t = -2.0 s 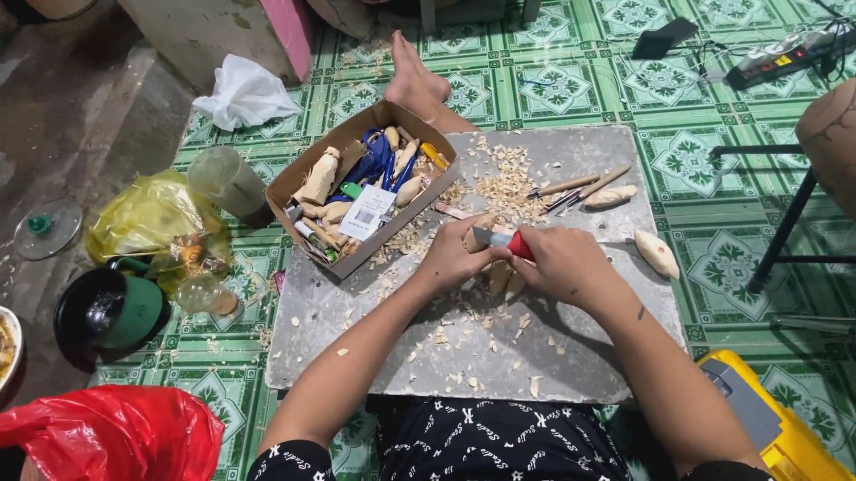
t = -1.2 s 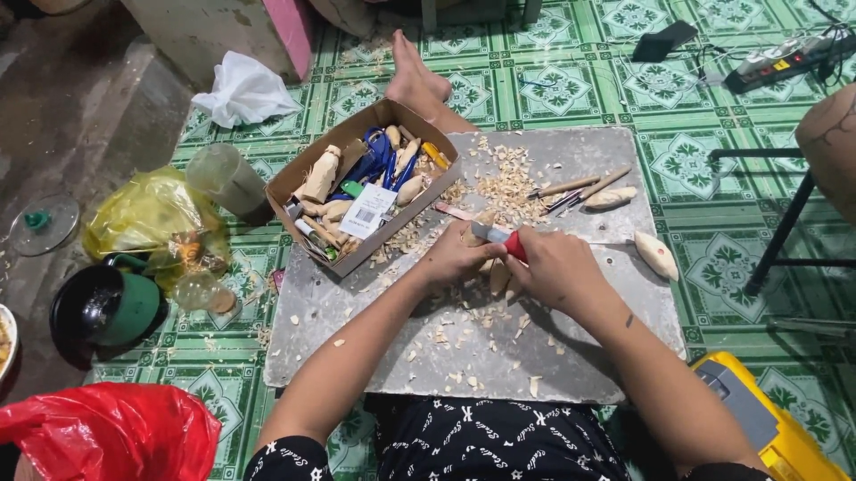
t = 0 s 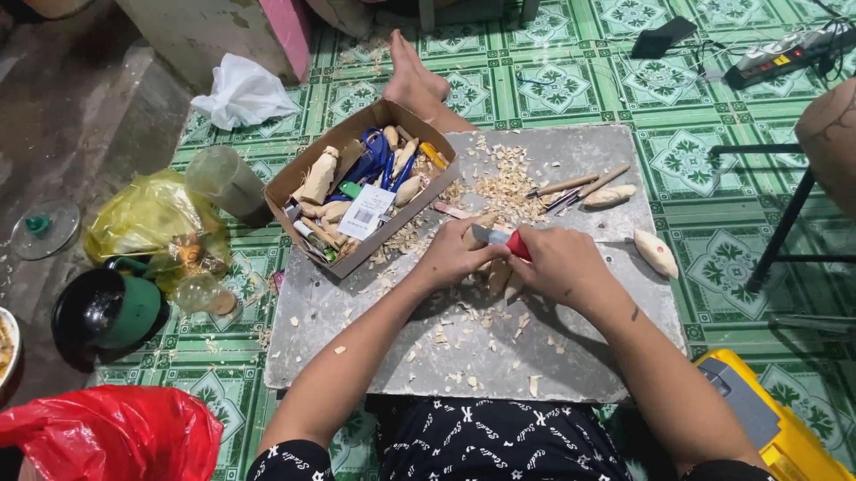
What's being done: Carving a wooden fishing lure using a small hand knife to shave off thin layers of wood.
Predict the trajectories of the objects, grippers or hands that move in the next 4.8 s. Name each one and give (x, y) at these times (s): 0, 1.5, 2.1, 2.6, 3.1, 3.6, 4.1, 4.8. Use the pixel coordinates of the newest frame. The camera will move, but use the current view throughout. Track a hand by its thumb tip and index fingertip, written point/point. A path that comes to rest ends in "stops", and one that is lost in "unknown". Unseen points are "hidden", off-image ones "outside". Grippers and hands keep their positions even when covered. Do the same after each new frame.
red-handled carving knife: (511, 240) (524, 223) (536, 228) (543, 233) (547, 226) (545, 229) (529, 215) (511, 225)
wooden lure blank: (479, 230) (485, 227) (494, 234) (498, 245) (502, 241) (501, 240) (475, 210) (478, 219)
left hand: (510, 251)/(484, 248) (503, 237)/(502, 235) (519, 251)/(515, 221) (520, 260)/(513, 230) (523, 257)/(519, 227) (525, 256)/(519, 223) (491, 208)/(491, 202) (504, 229)/(494, 227)
right hand: (508, 263)/(527, 254) (513, 243)/(523, 227) (514, 237)/(527, 240) (517, 247)/(515, 247) (516, 244)/(517, 241) (512, 245)/(516, 242) (509, 229)/(506, 217) (507, 244)/(498, 214)

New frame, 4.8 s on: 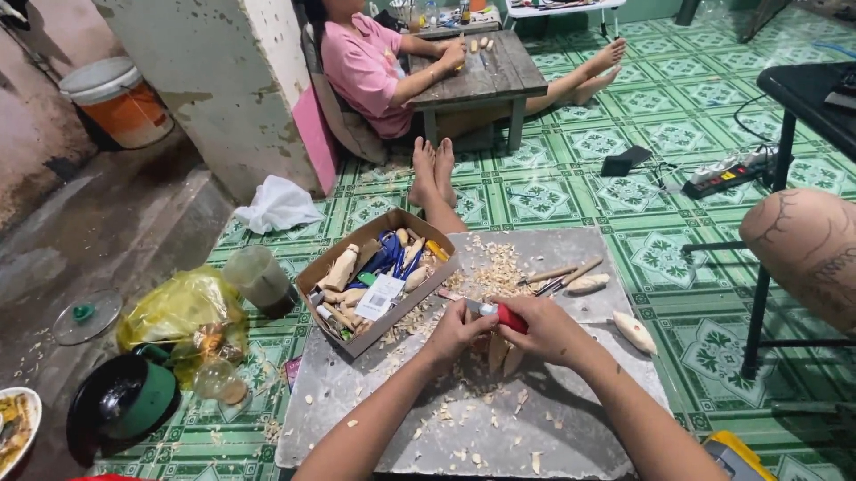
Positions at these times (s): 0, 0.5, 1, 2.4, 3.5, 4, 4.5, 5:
right hand: (498, 329)/(490, 304) (504, 329)/(491, 293) (504, 321)/(497, 286) (504, 322)/(494, 284) (507, 317)/(500, 282) (502, 329)/(489, 294) stops

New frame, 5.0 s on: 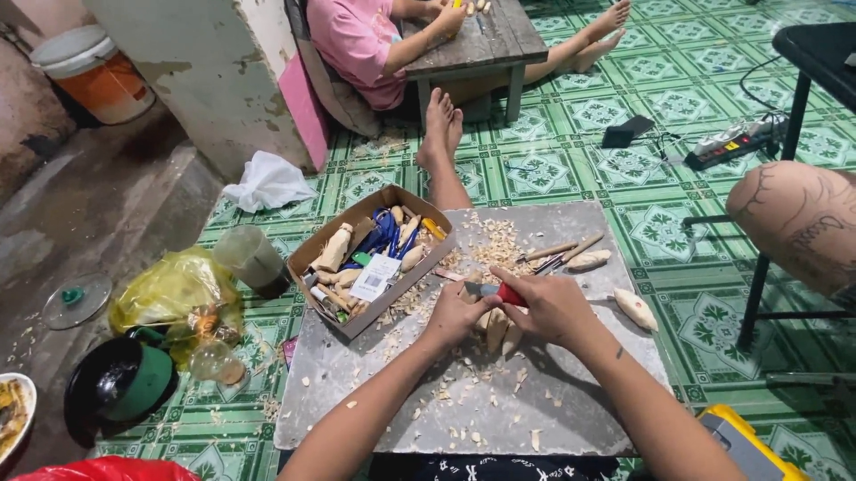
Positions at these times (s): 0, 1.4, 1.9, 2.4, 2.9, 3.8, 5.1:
red-handled carving knife: (502, 291) (502, 297) (506, 281) (501, 294) (502, 296) (500, 295) (510, 274)
right hand: (503, 309)/(491, 274) (503, 312)/(487, 277) (508, 300)/(501, 267) (499, 312)/(488, 279) (503, 311)/(488, 277) (500, 311)/(487, 281) (504, 290)/(498, 261)

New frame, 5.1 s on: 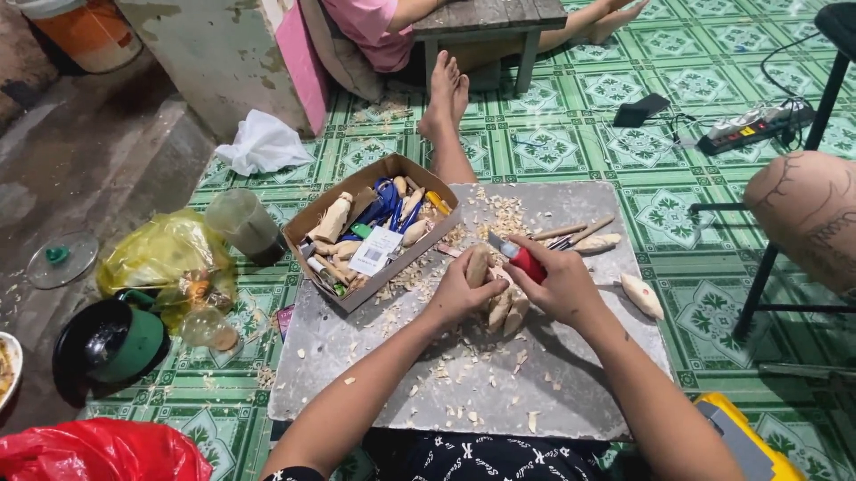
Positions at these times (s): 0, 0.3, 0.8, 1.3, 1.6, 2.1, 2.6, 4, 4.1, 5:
red-handled carving knife: (519, 255) (512, 265) (517, 260) (515, 260) (514, 262) (506, 274) (507, 272) (513, 264) (512, 264) (505, 280)
left hand: (510, 288)/(494, 268) (514, 292)/(504, 269) (493, 269)/(496, 273) (485, 257)/(493, 272) (486, 264)/(491, 266) (502, 280)/(494, 279) (513, 280)/(488, 287) (509, 269)/(481, 285) (505, 266)/(476, 278) (511, 293)/(492, 289)
right hand: (511, 272)/(507, 241) (504, 282)/(500, 253) (510, 275)/(505, 248) (505, 277)/(502, 247) (509, 279)/(502, 249) (505, 291)/(503, 268) (510, 290)/(508, 262) (508, 285)/(511, 261) (509, 285)/(513, 261) (503, 295)/(499, 271)

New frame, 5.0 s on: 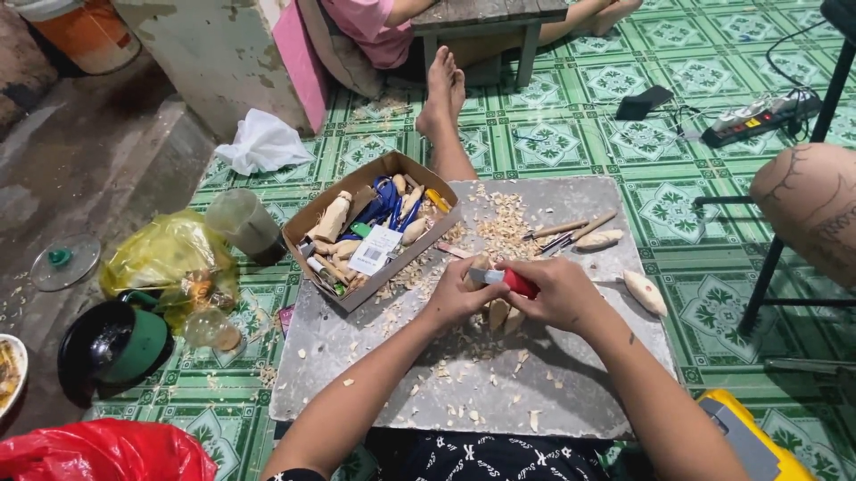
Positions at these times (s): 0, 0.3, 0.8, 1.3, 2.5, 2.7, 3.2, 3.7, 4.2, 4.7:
wooden lure blank: (476, 273) (474, 269) (465, 262) (477, 263) (467, 261) (465, 256) (479, 266) (477, 263) stops
left hand: (511, 291)/(492, 287) (511, 285)/(489, 285) (511, 271)/(480, 277) (511, 282)/(491, 275) (505, 270)/(476, 276) (504, 269)/(472, 271) (510, 292)/(491, 276) (518, 287)/(492, 280) (511, 278)/(492, 273) (509, 271)/(484, 262)

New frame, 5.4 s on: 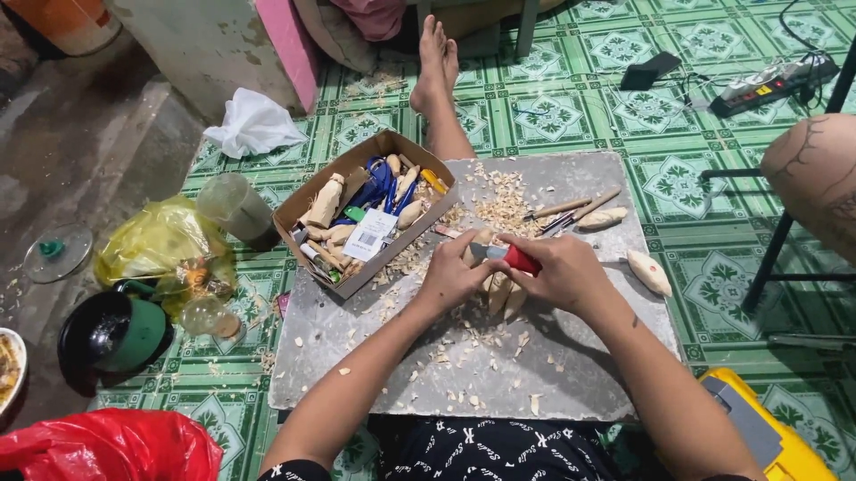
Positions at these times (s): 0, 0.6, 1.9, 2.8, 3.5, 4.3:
left hand: (512, 267)/(483, 262) (503, 251)/(484, 252) (508, 273)/(493, 266) (507, 270)/(487, 259) (511, 260)/(482, 266) (505, 265)/(488, 252)

